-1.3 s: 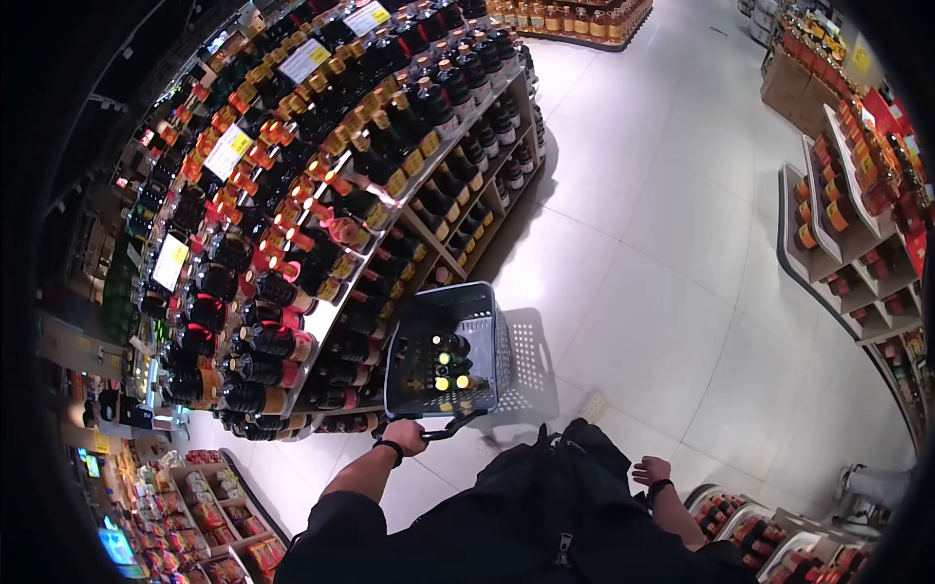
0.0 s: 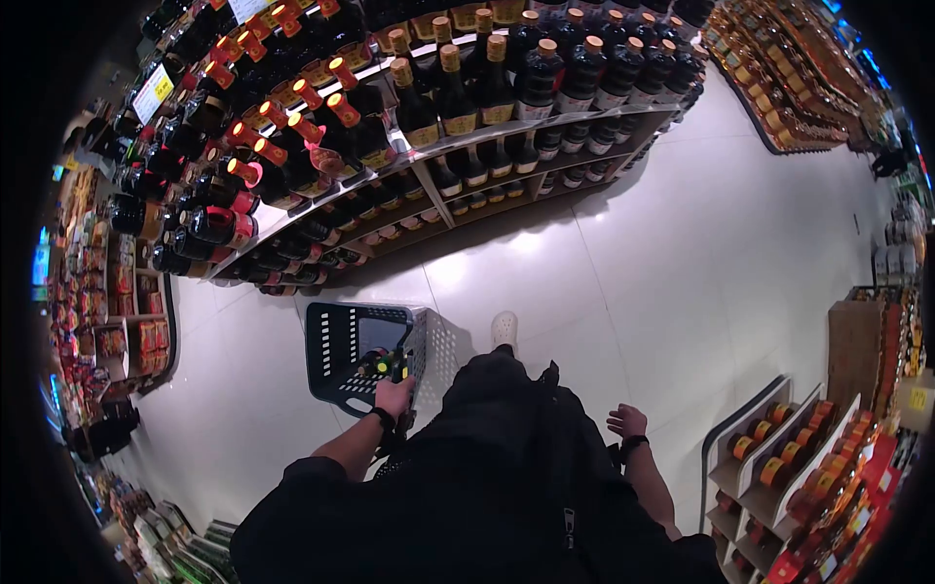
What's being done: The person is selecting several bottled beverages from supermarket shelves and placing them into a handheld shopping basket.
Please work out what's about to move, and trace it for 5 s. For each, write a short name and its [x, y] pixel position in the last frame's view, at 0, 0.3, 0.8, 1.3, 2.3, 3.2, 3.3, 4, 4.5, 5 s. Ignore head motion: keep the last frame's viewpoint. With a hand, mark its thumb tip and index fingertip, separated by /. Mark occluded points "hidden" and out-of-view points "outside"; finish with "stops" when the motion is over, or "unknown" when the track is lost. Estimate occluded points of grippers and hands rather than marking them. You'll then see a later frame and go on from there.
dark plastic shopping basket: [365, 355] [366, 364] [386, 377] [380, 384] [410, 357] [503, 358] [514, 343] [602, 274] [663, 246] [695, 261]
left hand: [411, 375]/[408, 386] [414, 358]/[414, 371] [433, 376]/[432, 385] [439, 410]/[437, 416] [460, 371]/[456, 382] [576, 357]/[578, 366] [593, 344]/[595, 353] [685, 264]/[690, 271] [730, 223]/[736, 228] [756, 235]/[760, 240]
right hand: [620, 405]/[617, 401] [636, 375]/[632, 372] [681, 345]/[676, 343] [645, 338]/[641, 334] [694, 329]/[687, 330] [736, 333]/[729, 332] [738, 333]/[731, 332] [781, 260]/[775, 261] [794, 225]/[788, 226] [812, 221]/[808, 224]

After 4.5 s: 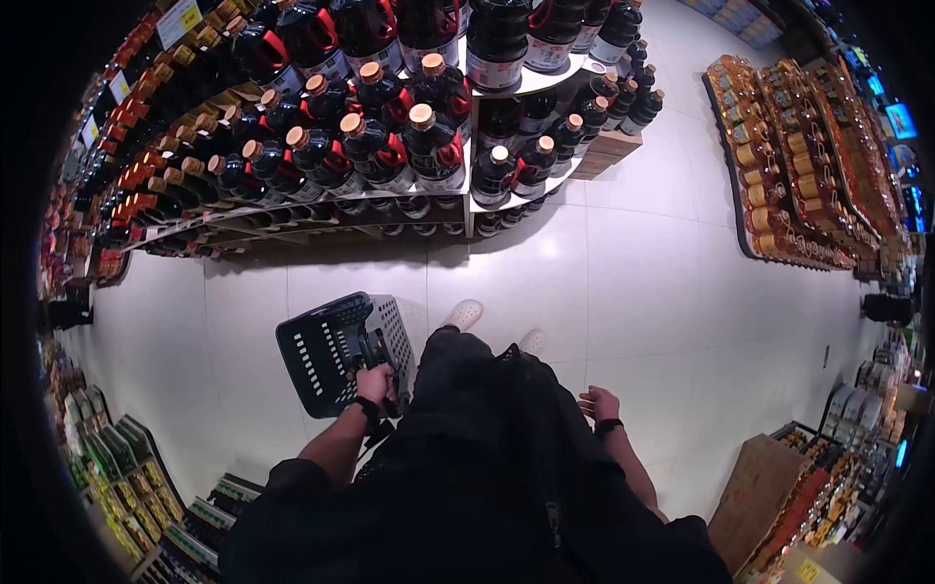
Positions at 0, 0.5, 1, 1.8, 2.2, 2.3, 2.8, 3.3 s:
dark plastic shopping basket: [343, 352] [371, 381] [398, 381] [439, 401] [447, 381] stops
large dark soy sauce bottle with red handle: [434, 150] [434, 150] [434, 150] [471, 192] [557, 201] [581, 205] [652, 193] [665, 203]
left hand: [389, 368]/[385, 379] [427, 395]/[424, 404] [473, 401]/[471, 408] [506, 401]/[485, 397] [571, 320]/[540, 294] [616, 293]/[581, 256] [724, 210]/[708, 200] [762, 229]/[713, 201]
right hand: [591, 388]/[586, 383] [655, 385]/[650, 383] [588, 272]/[580, 265] [481, 202]/[483, 198] [641, 172]/[620, 182] [679, 164]/[660, 184] [734, 148]/[723, 164] [745, 126]/[718, 151]

